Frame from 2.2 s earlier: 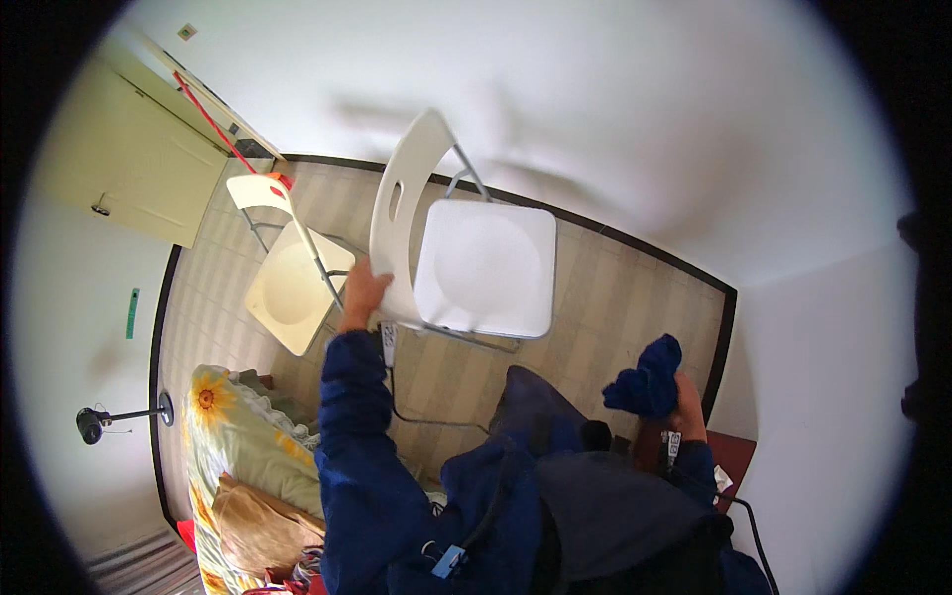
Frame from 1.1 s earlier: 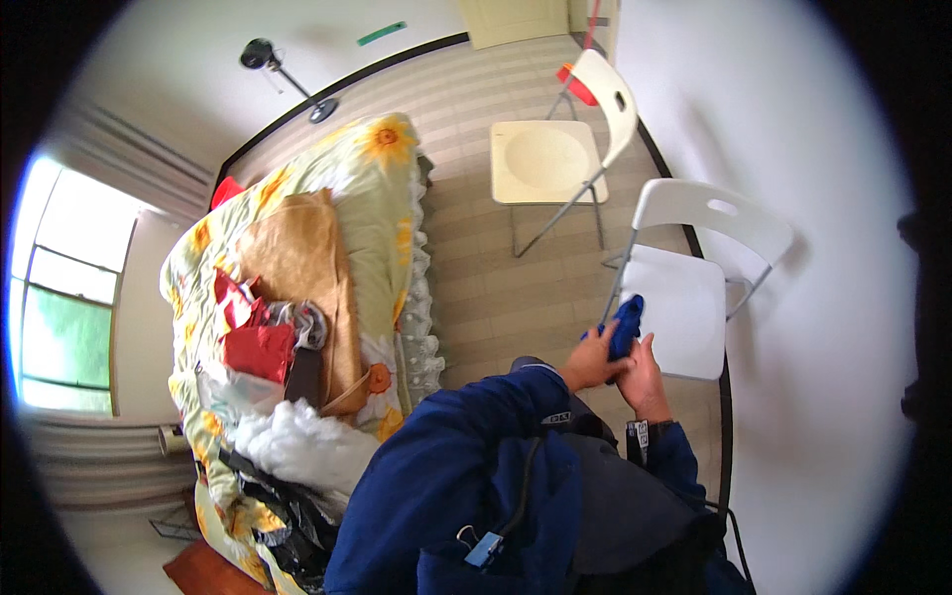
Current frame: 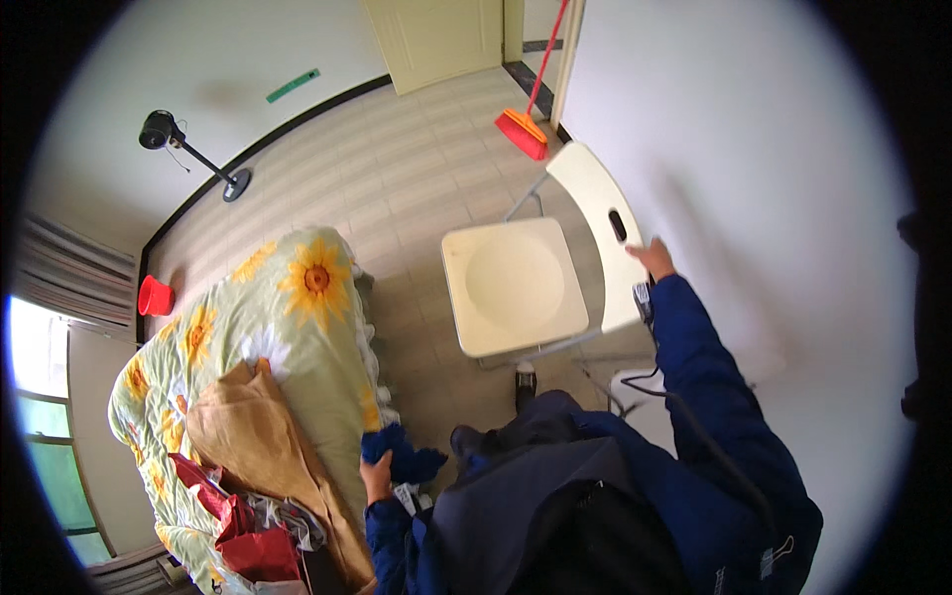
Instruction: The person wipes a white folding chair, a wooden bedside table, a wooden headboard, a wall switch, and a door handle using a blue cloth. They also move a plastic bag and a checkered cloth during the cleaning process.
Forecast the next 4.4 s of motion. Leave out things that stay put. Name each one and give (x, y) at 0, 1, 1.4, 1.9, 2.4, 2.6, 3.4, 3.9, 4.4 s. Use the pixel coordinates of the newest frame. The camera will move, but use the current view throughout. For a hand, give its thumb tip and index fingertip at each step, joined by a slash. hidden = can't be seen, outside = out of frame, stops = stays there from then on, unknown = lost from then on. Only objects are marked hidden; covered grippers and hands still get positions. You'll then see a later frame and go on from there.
blue cloth: (400, 455) (386, 273) (426, 179) (469, 119) (546, 38) (594, 5) (658, 6) outside outside
cream folding chair: (541, 278) (593, 260) (600, 23) stops
left hand: (388, 451)/(377, 441) (385, 271)/(375, 261) (417, 164)/(424, 176) (430, 110)/(424, 117) (537, 28)/(545, 33) (541, 26)/(546, 30) (556, 37)/(557, 43) (556, 44)/(556, 50) (562, 50)/(561, 57)
right hand: (623, 253)/(645, 249) (687, 266)/(698, 262) (426, 207)/(442, 187) (506, 117)/(518, 128) (545, 34)/(564, 32) (597, 5)/outside outside outside (641, 3)/outside

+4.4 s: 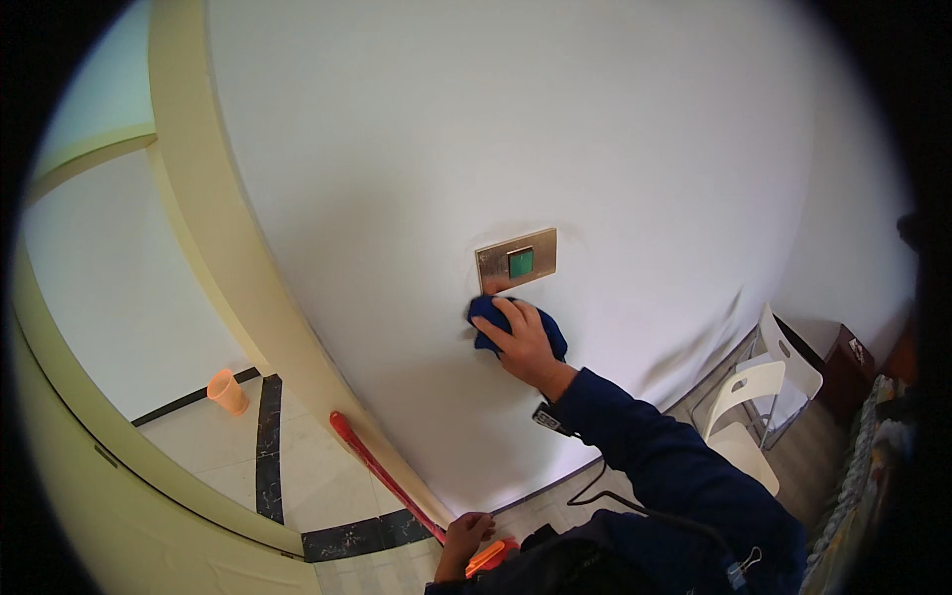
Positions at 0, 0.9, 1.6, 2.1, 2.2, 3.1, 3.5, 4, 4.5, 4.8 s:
blue cloth: (509, 323) (505, 269) (470, 344) (549, 298) (531, 300) (490, 565) outside outside hidden hidden
left hand: (484, 516)/(489, 518) (479, 524)/(484, 527) (479, 527)/(483, 531) (475, 533)/(479, 537) (474, 533)/(478, 537) (513, 591)/(473, 576) outside unknown
right hand: (503, 337)/(480, 316) (518, 299)/(504, 258) (478, 339)/(463, 300) (565, 283)/(566, 245) (543, 297)/(551, 261) (472, 561)/(452, 555) outside unknown

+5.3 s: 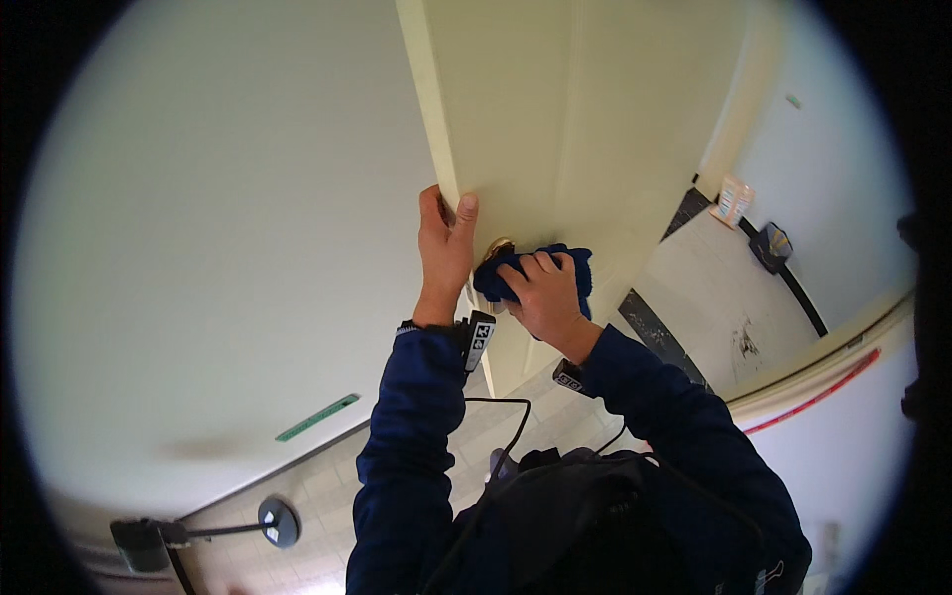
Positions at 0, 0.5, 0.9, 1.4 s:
blue cloth: (535, 272) (548, 266) (558, 318) (558, 267)
pale yellow door with metal handle: (573, 171) (575, 166) (567, 156) (569, 152)
right hand: (510, 303)/(502, 275) (522, 299)/(522, 271) (587, 272)/(590, 277) (503, 265)/(519, 231)

